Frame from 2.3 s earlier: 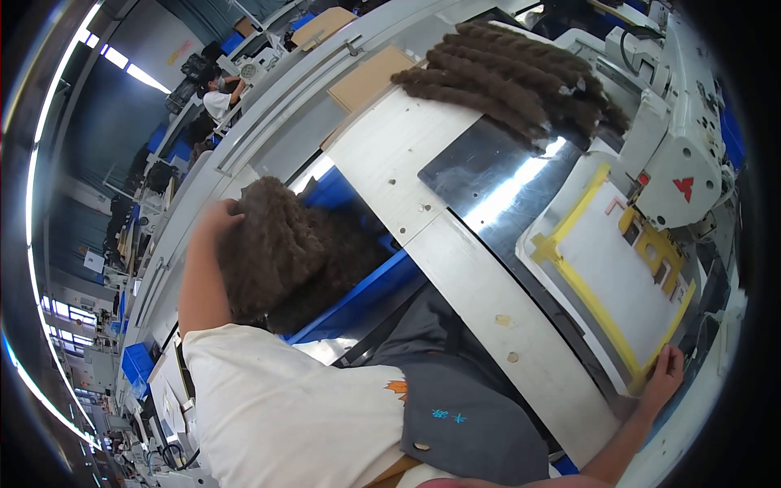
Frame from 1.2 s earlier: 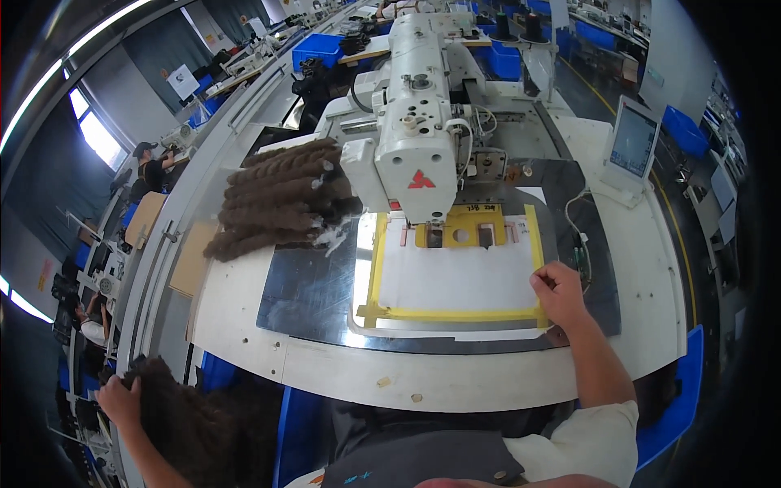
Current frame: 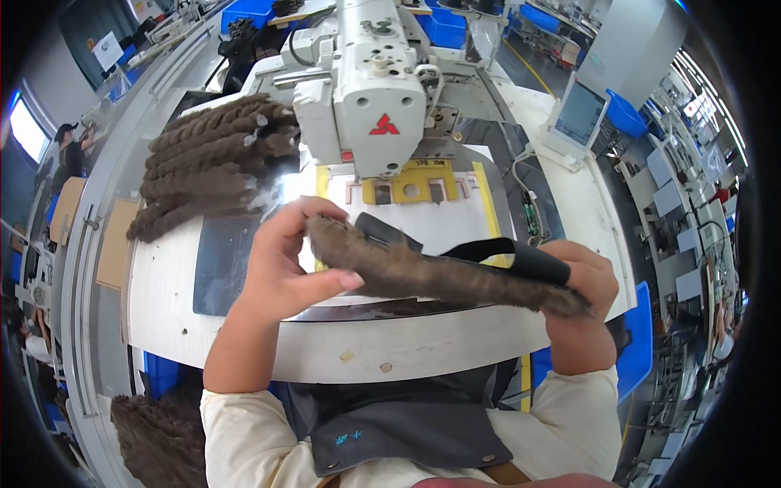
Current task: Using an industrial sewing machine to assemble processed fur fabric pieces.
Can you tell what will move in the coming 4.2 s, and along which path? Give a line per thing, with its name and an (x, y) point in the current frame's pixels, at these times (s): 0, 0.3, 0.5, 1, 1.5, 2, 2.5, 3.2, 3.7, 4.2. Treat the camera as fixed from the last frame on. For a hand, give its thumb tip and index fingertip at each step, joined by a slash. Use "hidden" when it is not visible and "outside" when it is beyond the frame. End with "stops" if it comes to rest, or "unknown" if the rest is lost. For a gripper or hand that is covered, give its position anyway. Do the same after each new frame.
brown chevron fur panel with black straps: (445, 276) (438, 316) (421, 307) (416, 320) (413, 319) (417, 289) (421, 299) (431, 277) (418, 266) (420, 263)
left hand: (363, 281)/(339, 223) (354, 332)/(340, 304) (371, 270)/(363, 230) (374, 276)/(392, 233) (342, 211)/(339, 191) (334, 177)/(316, 158) (367, 245)/(359, 221) (372, 251)/(362, 227) (347, 219)/(348, 199) (343, 219)/(342, 203)
right hand: (525, 287)/(530, 266) (529, 295)/(530, 255) (490, 279)/(488, 245) (445, 254)/(442, 245) (470, 208)/(479, 216) (470, 175)/(483, 162) (465, 238)/(468, 220) (473, 238)/(485, 225) (464, 221)/(466, 207) (461, 218)/(460, 194)

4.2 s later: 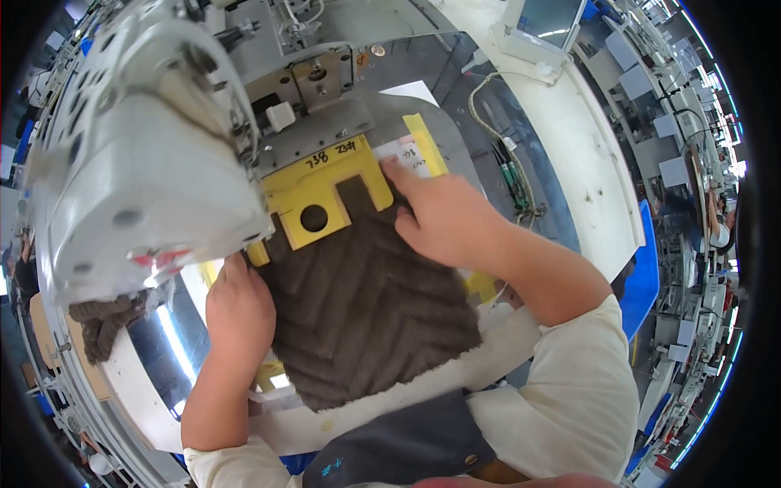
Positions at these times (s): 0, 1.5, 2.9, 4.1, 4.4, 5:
brown chevron fur panel with black straps: (366, 303) (336, 313) (354, 277) (364, 273) (363, 275) (351, 306)
left hand: (248, 274)/(238, 251) (257, 270)/(249, 245) (234, 384)/(214, 370) outside outside outside
right hand: (405, 217)/(394, 172) (416, 207)/(403, 172) (406, 174)/(393, 143) (405, 173)/(395, 141) (407, 171)/(396, 137) (398, 200)/(392, 159)

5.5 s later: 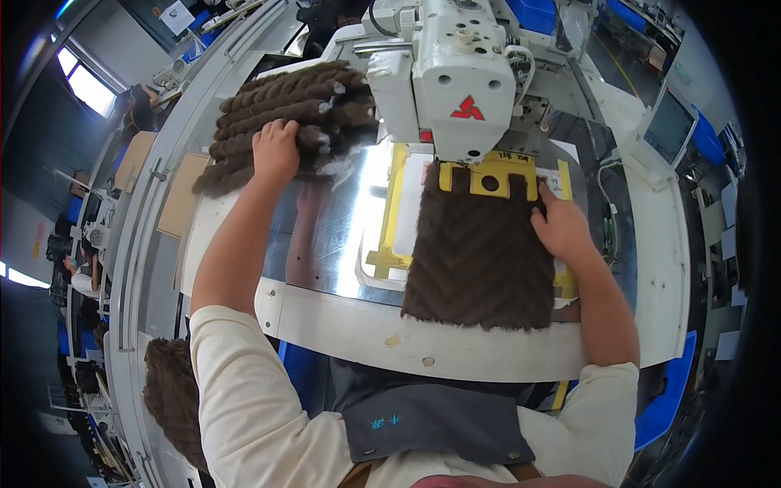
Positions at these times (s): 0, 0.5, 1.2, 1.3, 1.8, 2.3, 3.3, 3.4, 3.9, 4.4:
brown chevron fur panel with black straps: (482, 250) (495, 268) stops
stuffed brown fur tube: (261, 156) (301, 147) (494, 225) (491, 224) (485, 244) (447, 246) (490, 280) (489, 283) (458, 282) (464, 278)
left hand: (289, 147)/(296, 128) (97, 62)/(166, 33) (465, 234)/(454, 186) (459, 241)/(450, 192) (444, 254)/(447, 205) (437, 172)/(429, 165) (482, 246)/(479, 229) (483, 249)/(483, 233) (470, 213)/(468, 191) (439, 217)/(465, 193)
right hand: (538, 211)/(543, 184) (518, 239)/(526, 182) (507, 258)/(513, 229) (500, 247)/(508, 219) (486, 281)/(498, 269) (463, 300)/(470, 256) (494, 237)/(500, 214) (493, 240)/(500, 218) (477, 179)/(486, 181) (469, 182)/(478, 171)

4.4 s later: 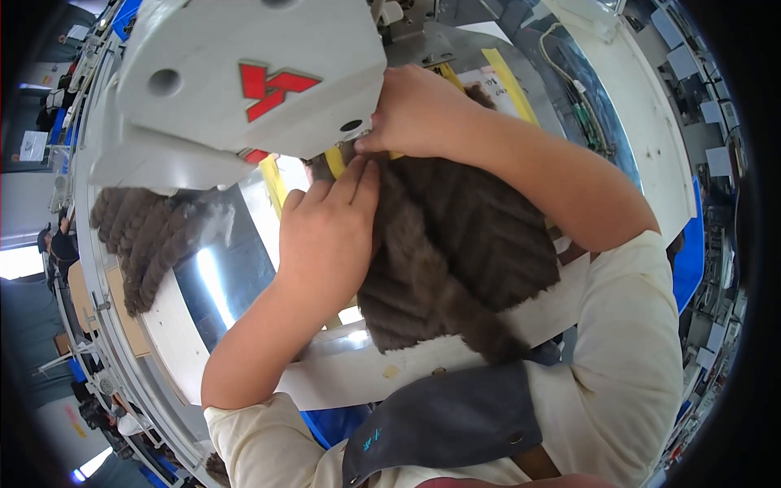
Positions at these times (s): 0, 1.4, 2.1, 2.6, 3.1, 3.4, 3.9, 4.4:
stuffed brown fur tube: (427, 271) (430, 261) (427, 259) (428, 264) (432, 256) (450, 265) (446, 257) (450, 254)
left hand: (355, 217)/(370, 166) (355, 185)/(357, 167) (357, 197)/(358, 177) (352, 192)/(352, 179) (367, 222)/(369, 159) (385, 237)/(396, 177) (387, 223)/(395, 177) (383, 221)/(387, 163)
right hand: (369, 140)/(374, 117) (407, 173)/(384, 157) (400, 164)/(396, 161) (398, 164)/(394, 161) (402, 163)/(396, 157) (410, 169)/(395, 161) (416, 150)/(394, 145) (408, 135)/(388, 134)

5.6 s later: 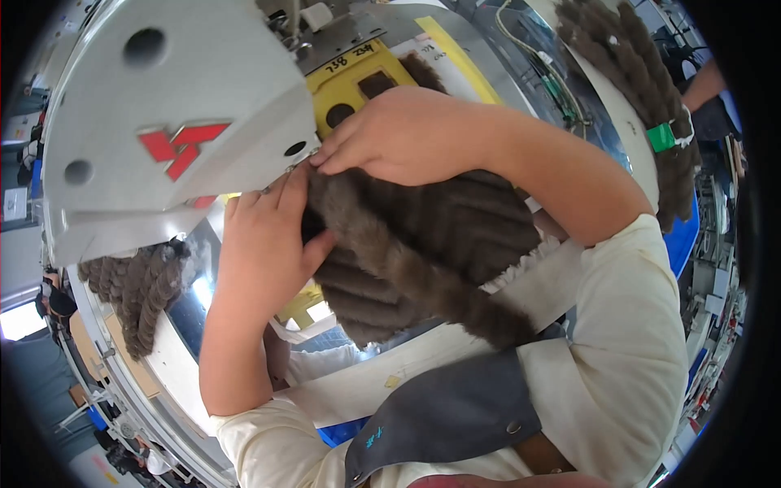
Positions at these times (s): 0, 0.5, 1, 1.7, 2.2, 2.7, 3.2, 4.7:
brown chevron fur panel with black straps: (421, 220) (422, 230) (424, 239) (424, 242) (427, 248) (383, 226) (352, 271) (365, 269)
stuffed brown fur tube: (403, 265) (398, 269) (401, 279) (400, 278) (417, 285) (393, 319) (306, 383) (342, 325)
left hand: (313, 239)/(301, 162) (310, 237)/(303, 163) (318, 252)/(308, 177) (332, 262)/(319, 188) (332, 262)/(320, 188) (401, 343)/(412, 319) (325, 391)/(303, 387) (373, 308)/(360, 291)
right hand: (369, 160)/(331, 165) (363, 159)/(333, 168) (376, 172)/(345, 181) (392, 182)/(370, 191) (413, 223)/(368, 208) (452, 262)/(425, 246) (431, 328)/(420, 305) (449, 316)/(415, 264)

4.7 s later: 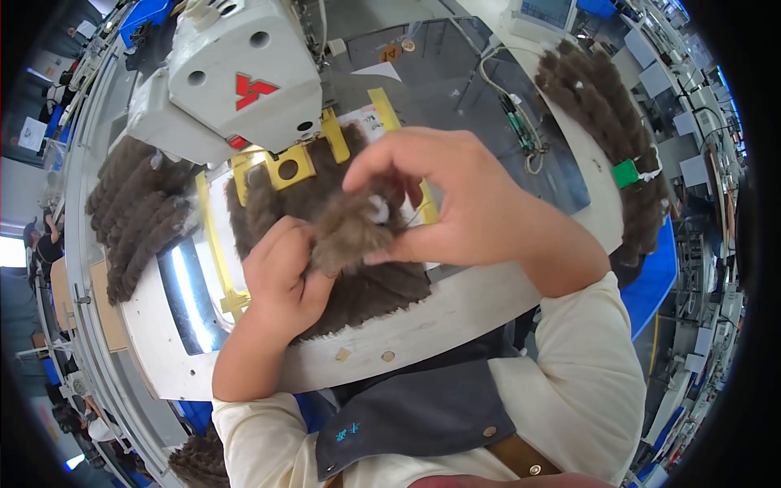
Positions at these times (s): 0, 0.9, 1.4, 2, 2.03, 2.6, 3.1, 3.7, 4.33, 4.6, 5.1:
stuffed brown fur tube: (305, 254) (300, 262) (316, 266) (315, 263) (317, 263) (319, 270) (322, 266) (322, 264) (325, 265) (332, 263) (332, 259)
left hand: (333, 260)/(325, 239) (348, 246)/(345, 233) (305, 210)/(331, 175) (317, 191)/(318, 184) (317, 190)/(318, 184) (318, 184)/(321, 180) (323, 190)/(326, 171) (317, 192)/(325, 175) (325, 189)/(330, 171) (323, 204)/(338, 169) (339, 219)/(349, 174)
right hand: (385, 257)/(363, 204) (362, 220)/(366, 199) (331, 159)/(340, 142) (328, 148)/(336, 136) (328, 147)/(337, 135) (335, 139)/(339, 129) (364, 165)/(338, 162) (367, 160)/(349, 159) (375, 152)/(352, 156) (374, 147)/(347, 150) (381, 137)/(357, 143)

